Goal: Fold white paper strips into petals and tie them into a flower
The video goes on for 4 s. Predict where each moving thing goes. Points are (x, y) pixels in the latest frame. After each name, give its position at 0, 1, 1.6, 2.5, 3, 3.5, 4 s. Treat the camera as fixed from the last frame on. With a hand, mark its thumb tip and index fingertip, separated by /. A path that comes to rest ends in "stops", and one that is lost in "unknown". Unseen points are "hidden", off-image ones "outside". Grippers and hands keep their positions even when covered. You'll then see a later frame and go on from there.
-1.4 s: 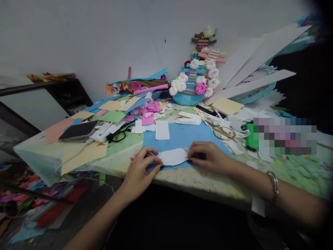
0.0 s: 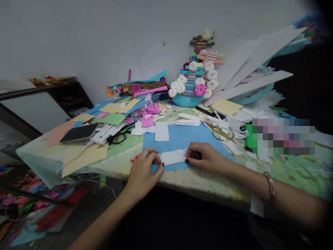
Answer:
left hand: (160, 163)/(160, 165) (158, 163)/(160, 163) (158, 163)/(160, 163) (160, 171)/(167, 164) (175, 186)/(172, 161) (173, 188)/(169, 163) (165, 185)/(162, 165)
right hand: (189, 160)/(189, 160) (189, 157)/(188, 159) (190, 158)/(188, 159) (190, 162)/(182, 162) (187, 170)/(174, 162) (192, 163)/(181, 160) (192, 161)/(182, 161)

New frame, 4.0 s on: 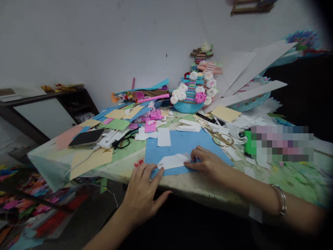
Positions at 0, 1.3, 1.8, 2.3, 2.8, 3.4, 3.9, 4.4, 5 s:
left hand: (167, 189)/(164, 169) (161, 176)/(165, 172) (158, 160)/(160, 159) (162, 161)/(162, 161) (162, 155)/(161, 152) (163, 159)/(163, 158) (163, 157)/(161, 158) (160, 156)/(161, 153) (161, 157)/(160, 155)
right hand: (193, 166)/(183, 166) (201, 163)/(188, 162) (188, 159)/(186, 156) (187, 158)/(183, 156) (185, 156)/(181, 157) (185, 155)/(184, 157) (186, 156)/(186, 157) (186, 151)/(181, 150) (184, 149)/(182, 151)

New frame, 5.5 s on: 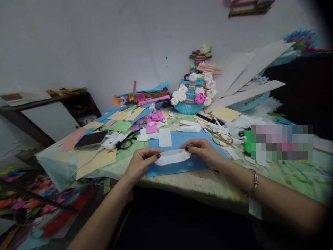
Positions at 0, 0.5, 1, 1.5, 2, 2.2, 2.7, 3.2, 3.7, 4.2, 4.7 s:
left hand: (160, 157)/(161, 153) (158, 159)/(160, 155) (160, 156)/(160, 151) (160, 157)/(161, 152) (160, 159)/(163, 157) (159, 159)/(163, 158) (159, 159)/(163, 159) (159, 158)/(164, 159) (170, 166)/(166, 165) (174, 167)/(171, 154) (182, 173)/(172, 157)
right hand: (188, 151)/(182, 149) (188, 151)/(183, 151) (182, 151)/(182, 152) (183, 150)/(179, 149) (184, 155)/(181, 156) (183, 156)/(181, 159) (185, 156)/(181, 157) (186, 154)/(180, 156) (184, 160)/(184, 161) (183, 161)/(186, 161) (184, 162)/(187, 161)

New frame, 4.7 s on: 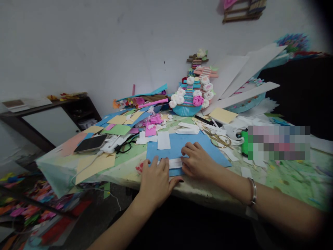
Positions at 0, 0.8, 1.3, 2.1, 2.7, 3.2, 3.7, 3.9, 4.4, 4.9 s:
white paper strip with folded corners: (174, 163) (172, 163) (173, 163) (173, 156) (171, 150) (170, 150) (171, 152) (171, 152) (170, 151) (170, 147)
left hand: (181, 176)/(170, 160) (179, 175)/(170, 161) (164, 162)/(166, 156) (165, 153)/(163, 152) (155, 148)/(160, 147) (161, 152)/(160, 142) (161, 153)/(160, 143) stops
right hand: (182, 164)/(185, 164) (179, 164)/(178, 163) (184, 152)/(180, 153) (182, 150)/(179, 150) (189, 146)/(182, 146) (184, 149)/(180, 144) (184, 154)/(179, 147) stops

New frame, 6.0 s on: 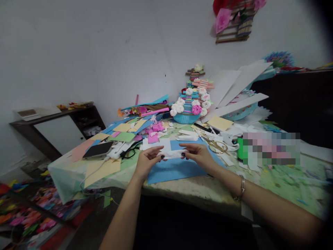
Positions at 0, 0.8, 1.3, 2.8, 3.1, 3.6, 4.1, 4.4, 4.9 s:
white paper strip with folded corners: (172, 154) (172, 154) (172, 155) (181, 160) (181, 158) (181, 158) (183, 157) (182, 158) (182, 155)
left hand: (165, 156)/(164, 148) (165, 154)/(163, 153) (160, 158)/(163, 155) (187, 164)/(185, 168) (184, 161)/(183, 168) (184, 161)/(183, 169) (185, 162)/(184, 167) (186, 164)/(183, 161) (180, 161)/(180, 158)
right hand: (183, 154)/(178, 146) (183, 152)/(183, 152) (186, 155)/(181, 153) (184, 155)/(182, 153) (185, 152)/(183, 152) (183, 157)/(182, 155) (184, 156)/(182, 154) (184, 155)/(184, 153) (184, 151)/(184, 150)

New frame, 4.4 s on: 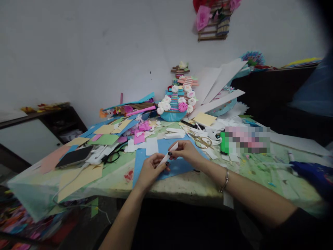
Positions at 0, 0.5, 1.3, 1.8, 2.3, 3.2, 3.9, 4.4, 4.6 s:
left hand: (171, 163)/(168, 160) (166, 160)/(166, 157) (164, 160)/(165, 155) (161, 158)/(161, 156) (163, 158)/(162, 157) (164, 159)/(161, 154) (164, 161)/(167, 158) (165, 161)/(167, 157) (166, 161)/(164, 154)
right hand: (169, 154)/(169, 152) (169, 150)/(169, 148) (173, 150)/(172, 149) (171, 147)/(173, 150) (173, 157)/(169, 151) (177, 145)/(174, 144) (173, 158)/(170, 156) (171, 158)/(169, 160) (170, 157)/(170, 158)

